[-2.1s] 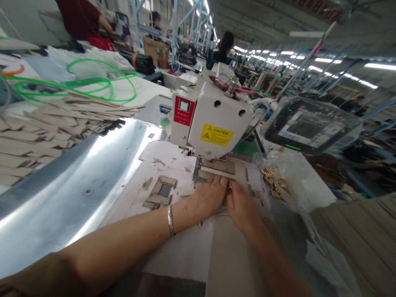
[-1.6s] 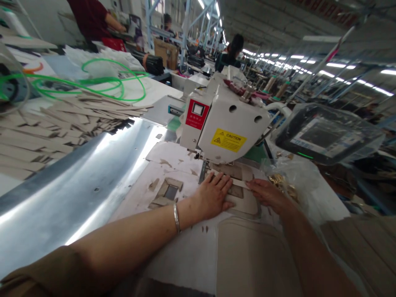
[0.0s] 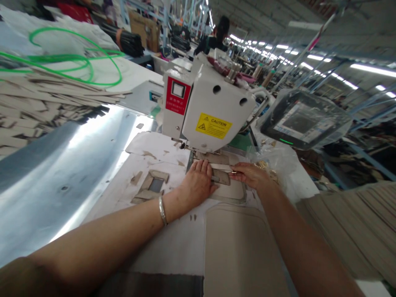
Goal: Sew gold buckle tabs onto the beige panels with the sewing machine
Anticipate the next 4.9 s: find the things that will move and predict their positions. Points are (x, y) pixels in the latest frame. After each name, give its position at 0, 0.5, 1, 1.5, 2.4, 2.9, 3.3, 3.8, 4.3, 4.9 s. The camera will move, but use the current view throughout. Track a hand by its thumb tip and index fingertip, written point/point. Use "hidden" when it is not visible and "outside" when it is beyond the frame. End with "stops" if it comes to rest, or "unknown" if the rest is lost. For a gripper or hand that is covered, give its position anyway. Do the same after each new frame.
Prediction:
beige rounded panel: (223, 176) (223, 176) (223, 176) (223, 176) (214, 174) (192, 167) (188, 163) (209, 169) (222, 173) (221, 175)
beige strap tab: (220, 167) (219, 168) (209, 165) (215, 168) (209, 165) (191, 160) (185, 156) (206, 161) (216, 164) (215, 164)
gold buckle: (234, 172) (232, 171) (230, 172) (229, 172) (224, 170) (206, 165) (201, 160) (221, 166) (231, 169) (234, 169)
left hand: (216, 186)/(210, 165) (216, 186)/(210, 165) (231, 189)/(229, 172) (209, 184)/(203, 169) (203, 181)/(195, 170) (183, 171)/(173, 166) (178, 169)/(170, 161) (196, 181)/(195, 164) (208, 187)/(206, 169) (212, 210)/(211, 209)
right hand: (229, 169)/(234, 167) (227, 170)/(233, 169) (226, 170)/(231, 171) (228, 170)/(230, 171) (221, 168)/(224, 170) (205, 164)/(206, 166) (201, 161)/(202, 162) (219, 165)/(220, 166) (230, 168)/(231, 169) (235, 168)/(238, 169)

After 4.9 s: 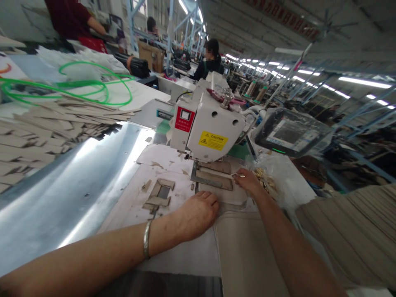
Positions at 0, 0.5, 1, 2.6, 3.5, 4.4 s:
beige rounded panel: (222, 182) (247, 189) outside hidden hidden hidden
beige rounded panel: (251, 256) (251, 256) (251, 256) (219, 181) stops
beige strap tab: (217, 172) (248, 182) hidden hidden hidden hidden
gold buckle: (235, 177) (269, 187) hidden hidden hidden hidden
left hand: (215, 214)/(214, 213) (227, 231)/(226, 218) (227, 221)/(227, 216) (216, 227)/(209, 198) (217, 227)/(213, 198) (217, 228)/(208, 199)
right hand: (235, 175)/(238, 177) (268, 187)/(273, 190) outside (233, 172)/(233, 172) (233, 216)/(234, 198) (239, 205)/(235, 197)

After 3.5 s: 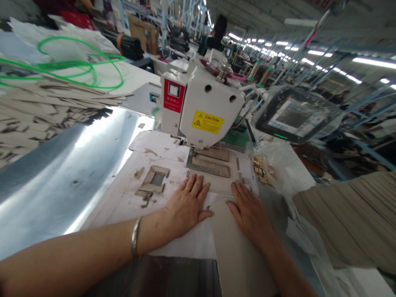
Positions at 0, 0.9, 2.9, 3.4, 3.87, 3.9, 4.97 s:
beige strap tab: hidden hidden hidden (210, 171) hidden hidden (215, 162)
gold buckle: hidden hidden (239, 176) (218, 169) (225, 172) (227, 172) hidden
left hand: (212, 213)/(209, 185) (212, 214)/(203, 186) (38, 128)/(35, 136) (202, 176)/(205, 175) (217, 176)/(222, 166) (217, 178)/(223, 166) (218, 183)/(210, 164)
right hand: (229, 202)/(230, 185) (236, 192)/(232, 185) (233, 170)/(233, 174) (219, 173)/(215, 171) (221, 174)/(219, 175) (222, 173)/(222, 175) unknown

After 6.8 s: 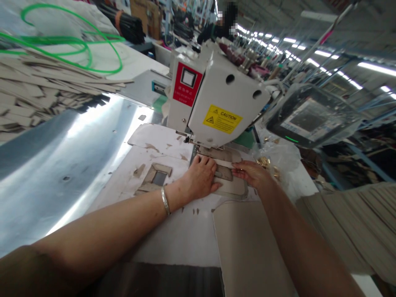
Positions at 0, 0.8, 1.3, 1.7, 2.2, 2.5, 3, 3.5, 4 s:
beige rounded panel: (224, 173) (224, 173) (224, 173) (224, 173) (219, 170) (203, 166) (191, 157) (213, 165) (227, 169)
beige strap tab: (222, 163) (213, 161) (218, 163) (218, 162) (211, 160) (198, 156) (186, 149) (208, 157) (218, 160)
gold buckle: (235, 167) (231, 168) (233, 169) (233, 168) (227, 166) (215, 162) (203, 155) (222, 162) (233, 165)
left hand: (221, 185)/(213, 168) (231, 187)/(225, 172) (216, 181)/(208, 168) (214, 180)/(209, 166) (205, 178)/(200, 164) (192, 171)/(184, 162) (182, 163)/(174, 154) (197, 176)/(195, 158) (205, 179)/(206, 166)
right hand: (231, 166)/(236, 163) (229, 167)/(234, 167) (230, 167)/(234, 167) (230, 167)/(235, 169) (225, 165)/(228, 168) (213, 160)/(214, 163) (203, 155)/(203, 157) (220, 159)/(221, 161) (232, 163)/(234, 165)

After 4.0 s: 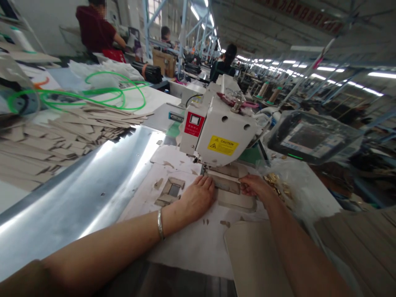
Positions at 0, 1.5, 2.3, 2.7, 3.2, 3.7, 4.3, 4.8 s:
beige rounded panel: (260, 262) outside (233, 190) (229, 190) (227, 188) (229, 187) (231, 190) (231, 190)
left hand: (213, 196)/(214, 183) (238, 237)/(244, 235) (221, 234)/(224, 215) (219, 228)/(215, 205) (220, 226)/(216, 210) (218, 221)/(215, 211) (218, 221)/(214, 211) (142, 169)/(142, 170)
right hand: (239, 180)/(241, 182) (313, 274)/(311, 252) (249, 179)/(247, 179) unknown

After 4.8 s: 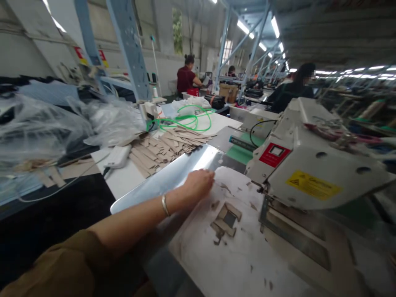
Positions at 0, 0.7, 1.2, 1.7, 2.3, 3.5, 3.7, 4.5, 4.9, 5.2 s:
beige strap tab: hidden hidden (303, 228) (313, 238) (326, 251) (313, 235) (311, 233) (304, 228) (307, 229) (308, 229)
gold buckle: hidden (350, 266) (325, 246) (330, 251) (336, 256) (337, 246) (335, 245) (327, 242) (337, 244) (343, 252)
left hand: (210, 182)/(208, 183) (177, 155)/(173, 156) (287, 235)/(291, 219) (307, 247)/(316, 233) (312, 254)/(317, 250) (317, 261)/(303, 224) (315, 261)/(297, 221) (309, 256)/(291, 217) stops

